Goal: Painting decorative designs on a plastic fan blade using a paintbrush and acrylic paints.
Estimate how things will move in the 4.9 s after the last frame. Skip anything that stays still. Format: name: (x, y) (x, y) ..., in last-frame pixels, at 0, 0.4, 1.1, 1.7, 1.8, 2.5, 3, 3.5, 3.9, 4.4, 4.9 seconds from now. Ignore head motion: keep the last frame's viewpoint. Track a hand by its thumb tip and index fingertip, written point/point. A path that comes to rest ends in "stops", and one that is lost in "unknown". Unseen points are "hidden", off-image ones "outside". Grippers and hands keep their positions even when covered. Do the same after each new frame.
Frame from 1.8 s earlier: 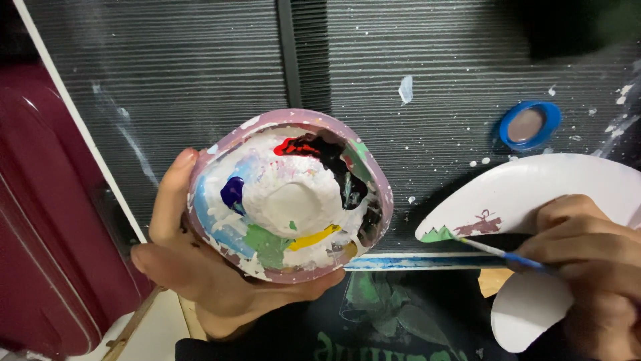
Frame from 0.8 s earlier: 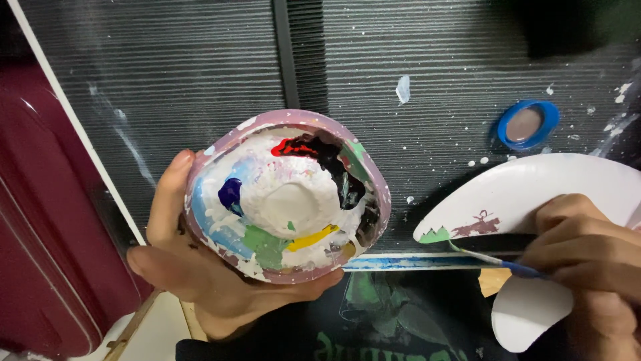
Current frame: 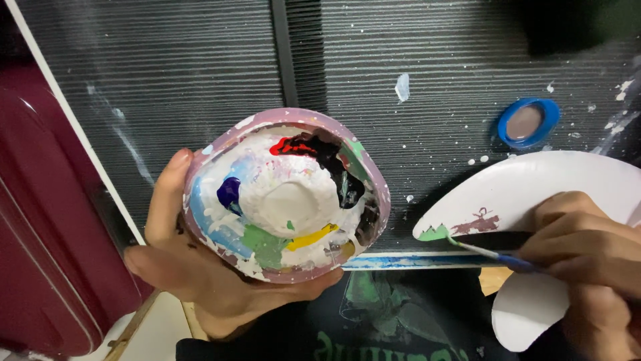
right hand: (582, 275)/(553, 290) (584, 268)/(553, 288) (584, 296)/(537, 295) (569, 263)/(535, 299) (573, 264)/(535, 300) (561, 241)/(529, 283) (586, 274)/(553, 301) (593, 286)/(552, 296) (590, 283)/(552, 298) (591, 273)/(554, 294) (580, 267)/(555, 294)

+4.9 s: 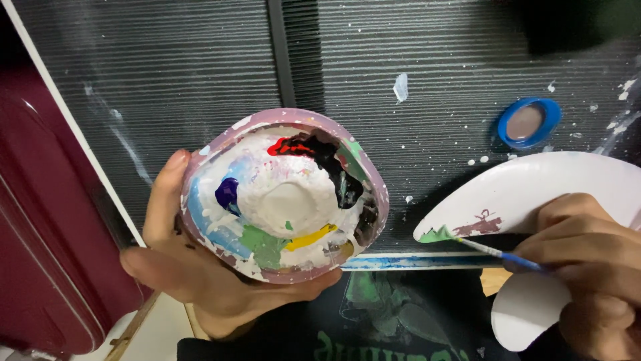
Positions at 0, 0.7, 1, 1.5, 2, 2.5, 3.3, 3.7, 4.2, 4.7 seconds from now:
blue-handled paintbrush: (529, 265) (527, 261) (516, 265) (527, 266) (527, 268) (522, 266) (528, 264) (522, 266) (508, 267) (503, 264)
left hand: (350, 247)/(130, 265) (351, 243)/(134, 264) (353, 237)/(132, 265) (352, 246)/(134, 264) (350, 246)/(133, 264) (353, 231)/(136, 265) (352, 244)/(132, 264) (352, 237)/(134, 263) (349, 249)/(129, 265) (349, 253)/(129, 266)
right hand: (581, 268)/(555, 296) (602, 289)/(556, 296) (585, 289)/(546, 294) (592, 294)/(545, 292) (576, 277)/(549, 294) (577, 279)/(556, 294) (594, 279)/(551, 291) (582, 285)/(552, 297) (578, 301)/(531, 291) (563, 297)/(515, 293)

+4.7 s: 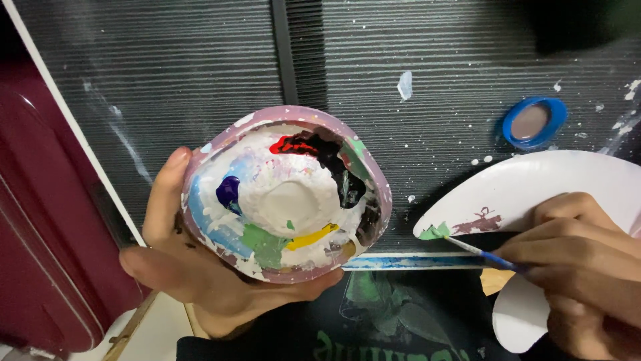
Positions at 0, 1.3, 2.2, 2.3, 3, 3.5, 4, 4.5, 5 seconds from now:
blue-handled paintbrush: (509, 265) (511, 265) (507, 272) (516, 272) (506, 272) (508, 270) (506, 275) (520, 278) (519, 281)
left hand: (352, 252)/(132, 265) (356, 239)/(137, 265) (355, 227)/(139, 264) (356, 225)/(137, 260) (355, 229)/(139, 258) (359, 227)/(141, 260) (351, 237)/(135, 258) (354, 231)/(137, 258) (344, 220)/(141, 260)
right hand: (571, 299)/(520, 294) (570, 294)/(536, 303) (560, 295)/(519, 302) (566, 290)/(533, 301) (554, 278)/(511, 290) (557, 290)/(529, 306) (557, 285)/(515, 293) (579, 287)/(533, 296) (548, 279)/(536, 304)

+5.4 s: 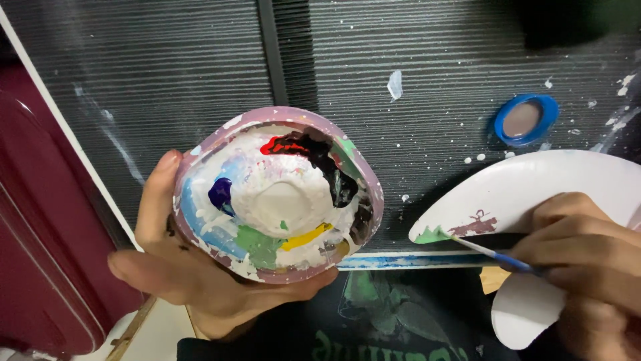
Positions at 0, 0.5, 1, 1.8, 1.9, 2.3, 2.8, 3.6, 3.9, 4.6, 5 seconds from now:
blue-handled paintbrush: (521, 265) (527, 270) (528, 275) (507, 269) (514, 273) (503, 268) (507, 269) (510, 270) (510, 275) (493, 277) (500, 277)
right hand: (574, 278)/(553, 296) (567, 272)/(554, 298) (558, 280)/(552, 299) (555, 293)/(528, 302) (556, 284)/(532, 302) (542, 280)/(526, 302) (562, 297)/(527, 302) (567, 298)/(533, 301) (539, 278)/(526, 309) (515, 272)/(495, 297) (530, 294)/(510, 285)

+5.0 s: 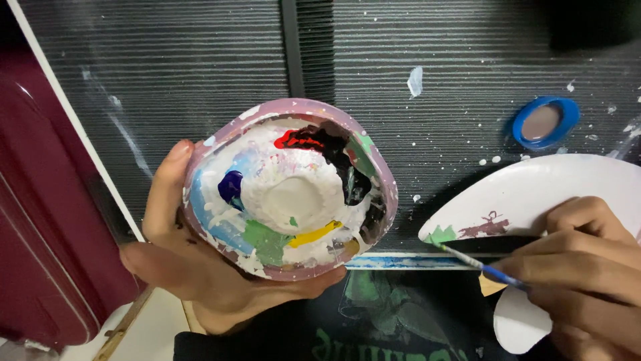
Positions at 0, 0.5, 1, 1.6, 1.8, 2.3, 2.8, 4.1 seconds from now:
blue-handled paintbrush: (510, 281) (510, 278) (507, 276) (504, 279) (504, 275) (509, 279) (507, 285) (524, 303)
left hand: (354, 248)/(131, 262) (355, 249)/(130, 265) (354, 251)/(129, 264) (356, 243)/(130, 266) (354, 248)/(131, 264) (352, 254)/(129, 264) (352, 256)/(124, 264) (350, 271)/(160, 215)
right hand: (541, 299)/(519, 289) (535, 286)/(521, 296) (526, 280)/(512, 268) (538, 287)/(517, 307) (547, 278)/(514, 296) (531, 280)/(516, 300) (525, 301)/(518, 321) (571, 319)/(526, 310)

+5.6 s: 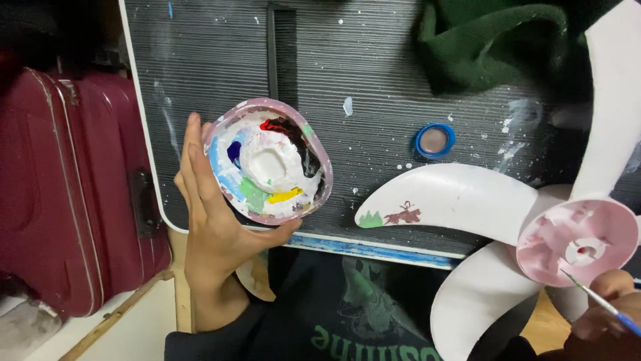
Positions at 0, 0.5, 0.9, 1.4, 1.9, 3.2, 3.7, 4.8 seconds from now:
blue-handled paintbrush: hidden hidden hidden (474, 264) (437, 270) (464, 290) (486, 190) (453, 287)
left hand: (304, 217)/(194, 144) (301, 227)/(184, 135) (254, 258)/(222, 229) (339, 264)/(348, 209) (321, 247)/(348, 206) (319, 240)/(354, 207) (325, 244)/(352, 208) (319, 239)/(357, 208)

